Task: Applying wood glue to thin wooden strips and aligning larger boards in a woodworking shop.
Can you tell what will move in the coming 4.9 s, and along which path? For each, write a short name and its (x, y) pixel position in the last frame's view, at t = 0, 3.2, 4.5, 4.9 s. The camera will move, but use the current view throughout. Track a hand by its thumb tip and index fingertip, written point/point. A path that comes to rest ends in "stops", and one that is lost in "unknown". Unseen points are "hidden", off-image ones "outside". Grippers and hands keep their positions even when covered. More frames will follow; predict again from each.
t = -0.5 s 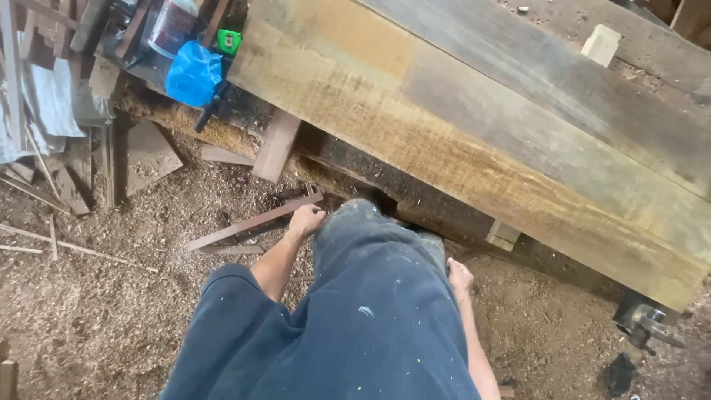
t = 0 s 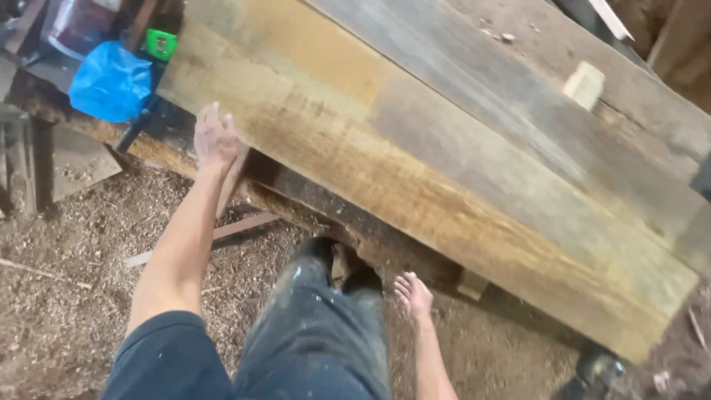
narrow golden-brown board: (405, 200) (351, 192) (419, 217) (435, 223)
wide yellow and grey board: (450, 142) (433, 146) (437, 181) (437, 181)
wide dark grey board: (494, 80) (494, 80) hidden (460, 122)
left hand: (224, 123)/(214, 110) outside unknown
right hand: (412, 278)/(406, 279) (436, 263)/(430, 258) (441, 250)/(429, 249) (435, 250)/(424, 255)

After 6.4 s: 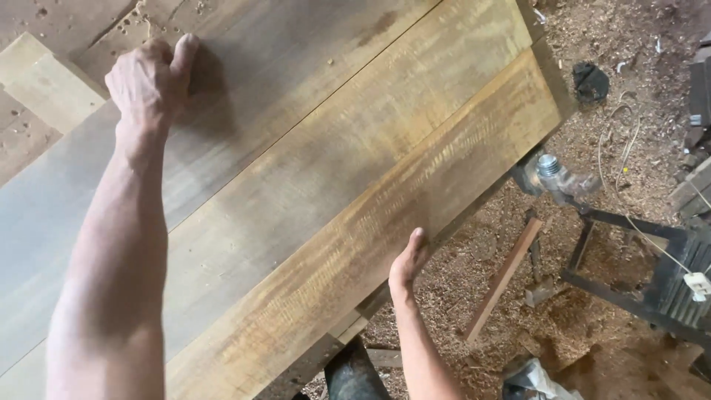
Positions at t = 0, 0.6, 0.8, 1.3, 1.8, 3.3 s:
narrow golden-brown board: (322, 272) (328, 268) (326, 270) (296, 293) (223, 353) (223, 353)
wide dark grey board: (183, 150) (157, 160) (158, 181) (110, 143) stops
left hand: (187, 34)/(173, 66) (158, 51)/(148, 89) (166, 54)/(154, 93) (288, 216)/(244, 182) outside outside
right hand: (420, 229)/(411, 230) (419, 229)/(418, 228) (420, 231)/(413, 230) (432, 205)/(442, 210) (344, 330)/(350, 331) (360, 351)/(364, 344)

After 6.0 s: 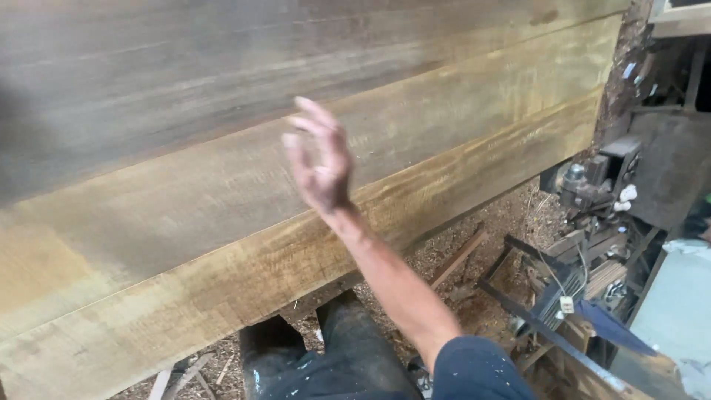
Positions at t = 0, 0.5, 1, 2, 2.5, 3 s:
narrow golden-brown board: (344, 228) (344, 228) (396, 206) (411, 201) (420, 197) (424, 203)
wide dark grey board: (244, 61) (244, 61) (393, 35) (475, 22) outside outside
right hand: (297, 135)/(300, 119) (506, 201)/(507, 210) (495, 183)/(501, 200) (516, 175)/(508, 187) (539, 170)/(507, 183) (606, 142)/(600, 147)

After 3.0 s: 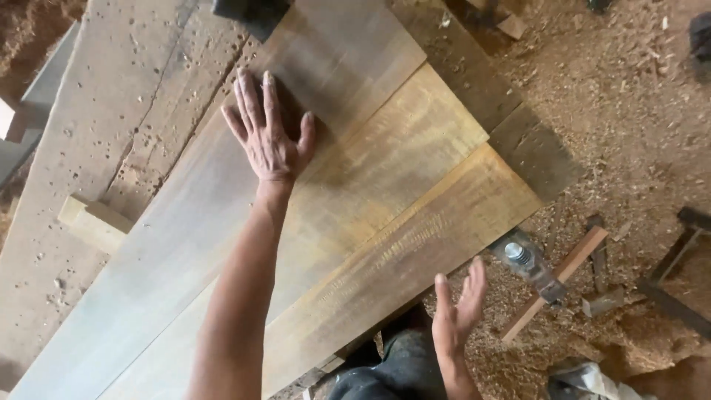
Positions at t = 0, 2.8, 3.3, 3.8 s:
wide dark grey board: (194, 228) hidden hidden (211, 206)
right hand: (439, 269)/(470, 254) (437, 25)/(455, 47) (433, 29)/(450, 45) (444, 19)/(446, 30)

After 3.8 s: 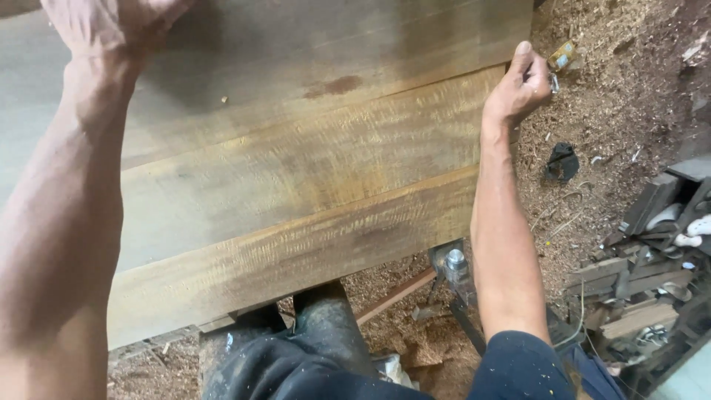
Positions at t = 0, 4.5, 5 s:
narrow golden-brown board: (211, 280) (180, 269) (139, 266)
wide dark grey board: (189, 80) (47, 90) outside
left hand: outside/(155, 3) outside outside
right hand: (528, 46)/(515, 55) (289, 254)/(330, 269) (304, 244)/(342, 259)

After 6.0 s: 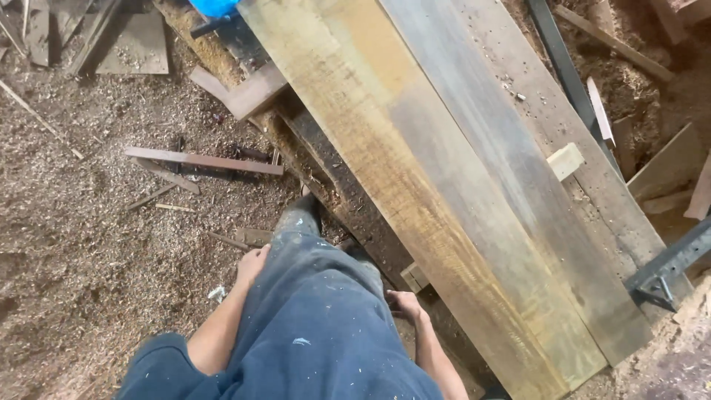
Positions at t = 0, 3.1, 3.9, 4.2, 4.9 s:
narrow golden-brown board: (405, 206) (405, 206) (405, 206) (404, 235) (399, 239)
white glue bottle with red cap: hidden hidden (519, 338) (494, 374) (515, 364)
right hand: (386, 290)/(385, 296) (390, 125)/(406, 125) (540, 350)/(529, 342) (517, 386)/(502, 375) (538, 375)/(519, 363)

